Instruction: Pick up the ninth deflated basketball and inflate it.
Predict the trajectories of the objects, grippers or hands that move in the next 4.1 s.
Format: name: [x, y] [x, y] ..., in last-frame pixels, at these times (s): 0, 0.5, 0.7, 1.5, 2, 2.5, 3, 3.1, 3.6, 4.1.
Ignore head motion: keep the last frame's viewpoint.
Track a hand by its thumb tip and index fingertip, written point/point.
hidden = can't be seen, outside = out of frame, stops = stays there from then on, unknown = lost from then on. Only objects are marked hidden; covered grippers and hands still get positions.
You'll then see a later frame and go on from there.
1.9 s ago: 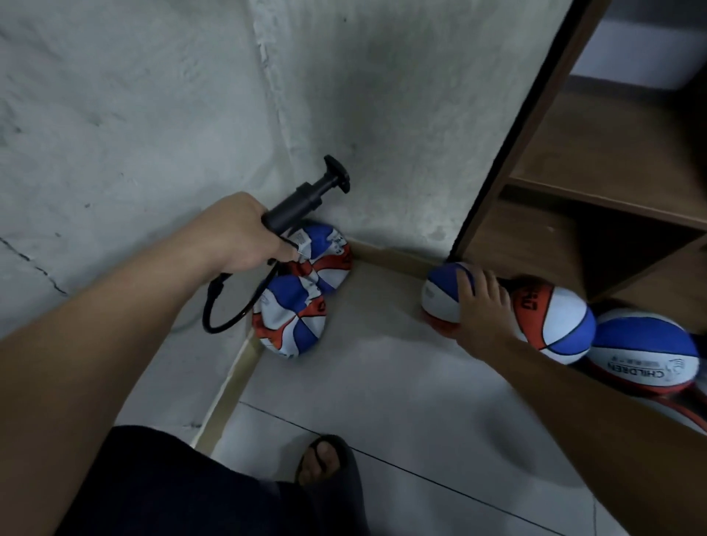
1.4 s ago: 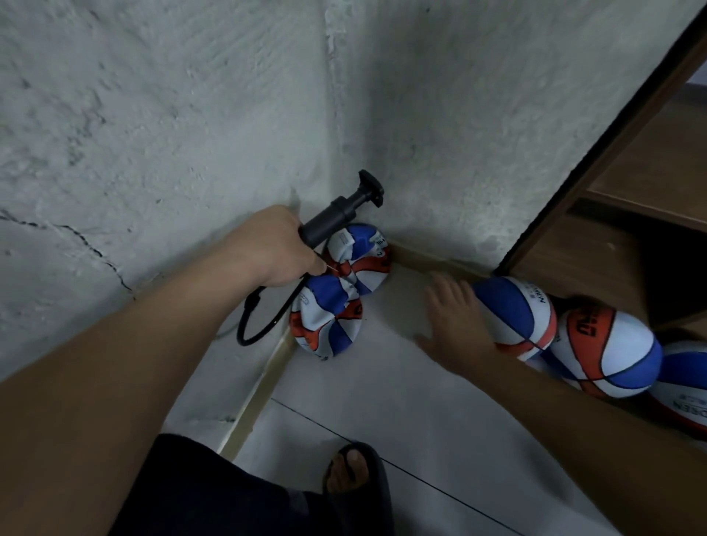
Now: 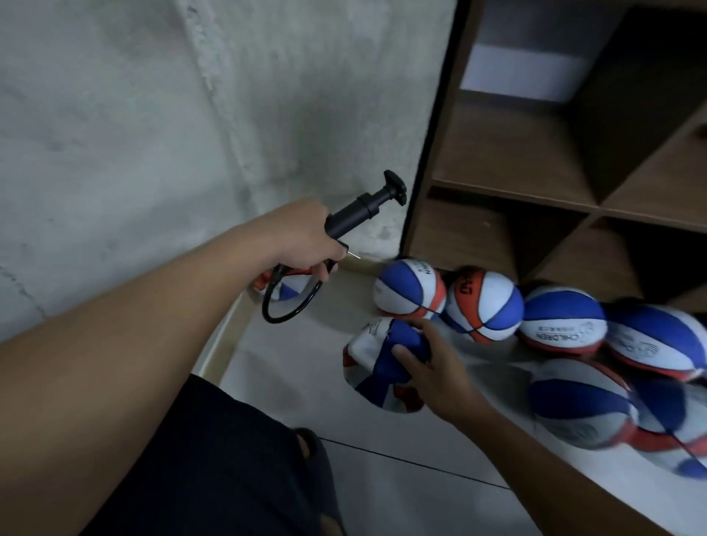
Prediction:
black hand pump with hose: [340, 222] [424, 254] [426, 271] [427, 280] [423, 279] [426, 289] [418, 294] stops
deflated red, white and blue basketball: [386, 365] [431, 367] [440, 370] [441, 358] [438, 358] [435, 364] [438, 345] [437, 352] [425, 348] [430, 347]
left hand: [340, 251]/[331, 255] [421, 278]/[414, 267] [422, 295]/[417, 284] [428, 302]/[421, 290] [425, 300]/[418, 288] [425, 309]/[425, 295] [417, 318]/[414, 312] [416, 316]/[410, 313] stops
right hand: [399, 347]/[401, 324] [448, 334]/[446, 301] [455, 331]/[452, 305] [454, 321]/[451, 323] [453, 322]/[448, 320] [447, 326]/[436, 320] [439, 329]/[435, 317] [440, 325]/[434, 317] [436, 339]/[425, 318] [437, 320]/[420, 332]

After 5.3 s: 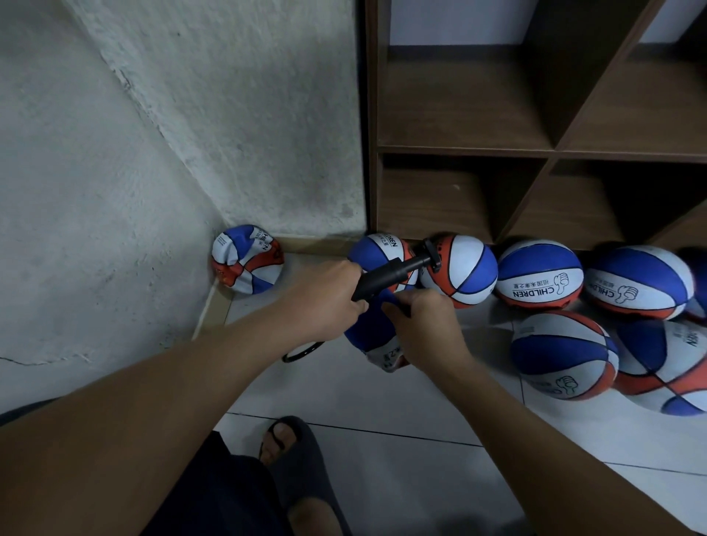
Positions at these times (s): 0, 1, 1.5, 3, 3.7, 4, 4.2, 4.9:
black hand pump with hose: [370, 283] [378, 316] [370, 331] [350, 328] [299, 317] [301, 313] [311, 312] [319, 272]
deflated red, white and blue basketball: [377, 332] [404, 376] [366, 382] [366, 382] [358, 376] [370, 380] [379, 366] [370, 338]
left hand: [364, 300]/[354, 292] [391, 339]/[376, 337] [378, 353]/[359, 347] [347, 340]/[331, 345] [299, 333]/[283, 338] [301, 332]/[287, 334] [313, 333]/[303, 334] [348, 292]/[339, 290]
right hand: [390, 303]/[389, 318] [402, 360]/[414, 369] [450, 326]/[435, 340] [443, 294]/[428, 329] [376, 364]/[393, 363] [391, 359]/[400, 364] [406, 348]/[420, 358] [406, 317]/[411, 330]

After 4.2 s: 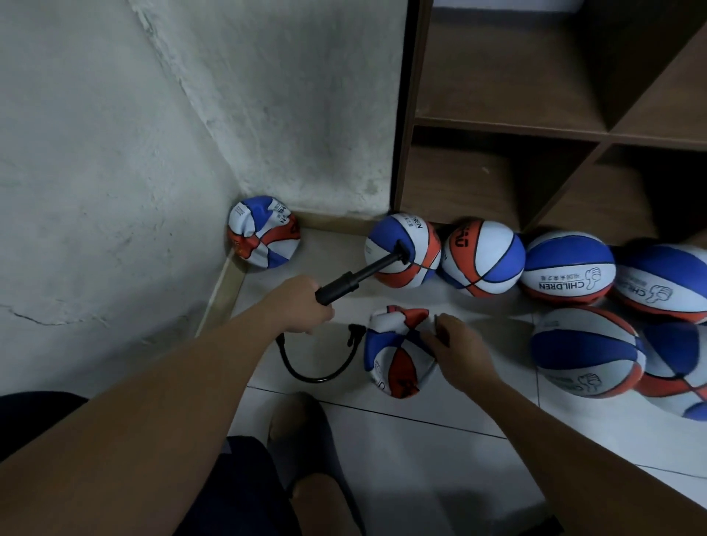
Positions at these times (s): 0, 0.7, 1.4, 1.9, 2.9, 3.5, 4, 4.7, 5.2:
black hand pump with hose: [333, 291] [350, 249] [352, 229] [355, 245] [346, 237] [352, 235] [362, 246] [375, 245] [375, 247]
deflated red, white and blue basketball: [401, 350] [404, 322] [399, 308] [400, 323] [399, 307] [390, 306] [413, 317] [407, 311] [408, 311]
left hand: [333, 312]/[323, 313] [381, 272]/[369, 269] [360, 263]/[358, 273] [371, 269]/[354, 275] [349, 269]/[351, 271] [367, 264]/[355, 267] [385, 267]/[374, 270] [390, 283]/[384, 282] [390, 284]/[381, 283]
right hand: [427, 333]/[440, 345] [435, 302]/[439, 316] [420, 293]/[430, 310] [440, 311]/[440, 318] [393, 311]/[422, 277] [400, 299]/[410, 271] [402, 305]/[421, 271] [393, 315]/[423, 266] [385, 322]/[424, 270]

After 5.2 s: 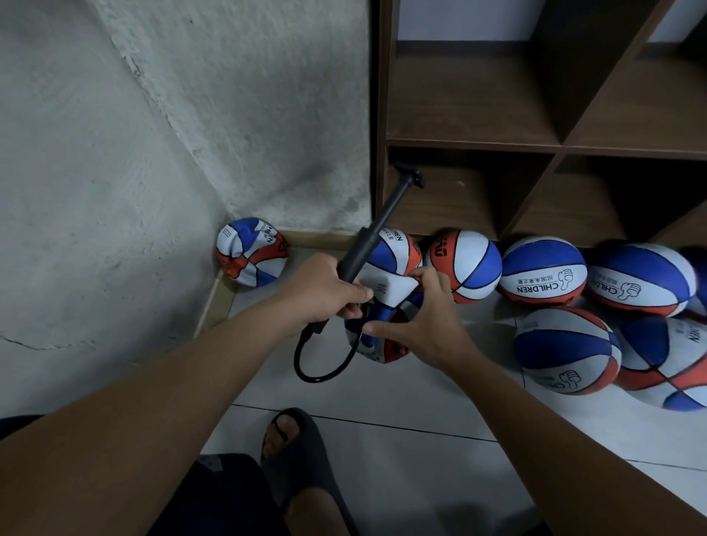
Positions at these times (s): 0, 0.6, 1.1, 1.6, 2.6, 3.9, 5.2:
black hand pump with hose: [353, 259] [360, 297] [363, 319] [374, 329] [373, 323] [381, 324] [388, 331]
deflated red, white and blue basketball: [384, 316] [415, 372] stops
left hand: [370, 293]/[362, 293] [374, 318]/[363, 320] [364, 333]/[345, 329] [373, 340]/[354, 337] [370, 333]/[349, 333] [370, 326]/[354, 327] [369, 333]/[359, 335]
right hand: [366, 330]/[402, 278] [396, 365]/[429, 327] [463, 287]/[441, 304] [490, 301]/[485, 326] [475, 308]/[476, 320] [471, 320]/[468, 325] [441, 320]/[437, 335]

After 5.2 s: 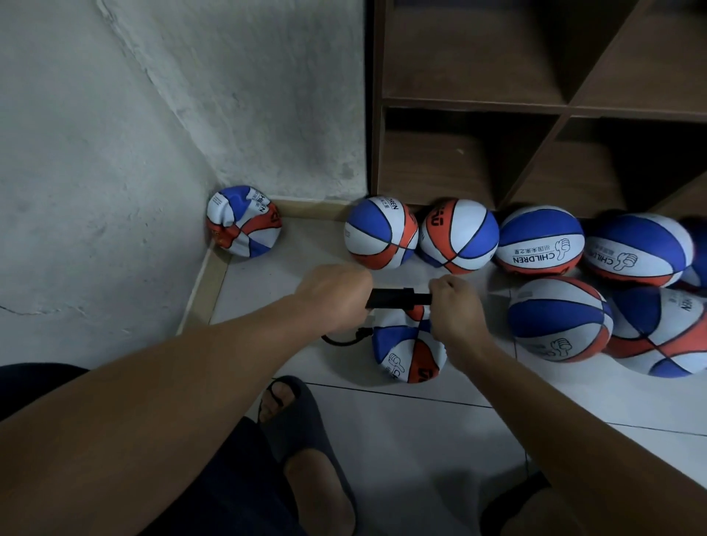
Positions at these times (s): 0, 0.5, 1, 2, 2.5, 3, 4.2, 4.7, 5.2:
black hand pump with hose: [381, 298] [378, 285] [383, 297] [383, 290] [388, 295] [382, 288] [386, 287] [391, 286] [382, 290]
left hand: [363, 301]/[352, 302] [363, 287]/[349, 291] [364, 300]/[352, 301] [368, 291]/[357, 288] [369, 298]/[358, 299] [364, 288]/[351, 292] [365, 289]/[355, 293] [375, 289]/[360, 292] [364, 296]/[353, 294]
right hand: [436, 287]/[431, 303] [440, 269]/[434, 280] [447, 285]/[444, 296] [456, 273]/[450, 283] [431, 282]/[430, 295] [469, 283]/[457, 290] [450, 271]/[446, 279] [443, 276]/[439, 284] [454, 278]/[446, 288]

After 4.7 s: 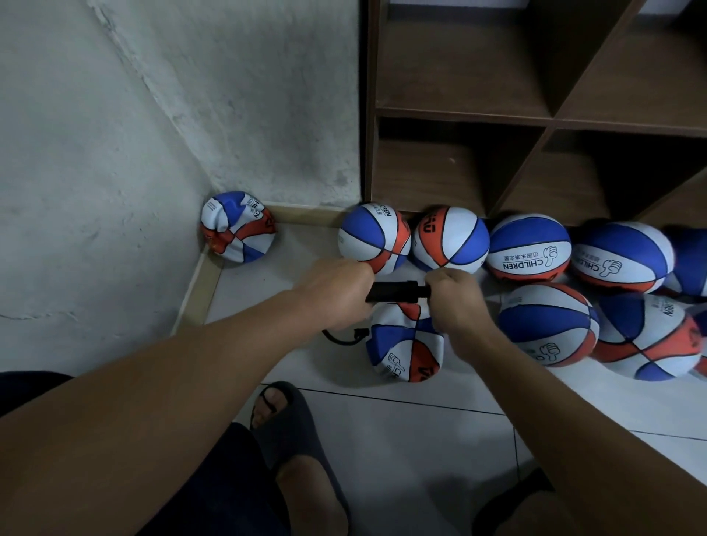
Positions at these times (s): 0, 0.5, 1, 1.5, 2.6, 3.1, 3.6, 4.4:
black hand pump with hose: [384, 292] [375, 295] [383, 301] [376, 297] [379, 293] [390, 289] [382, 283] [369, 282]
left hand: [368, 294]/[354, 297] [358, 301]/[347, 299] [364, 303]/[353, 305] [357, 296]/[349, 295] [359, 296]/[352, 296] [370, 291]/[362, 292] [360, 284]/[353, 289] [350, 285]/[341, 292]
right hand: [435, 281]/[431, 289] [446, 284]/[438, 294] [425, 288]/[422, 298] [453, 295]/[443, 304] [458, 291]/[447, 287] [429, 271]/[423, 282] [467, 272]/[462, 278] [477, 272]/[477, 277]

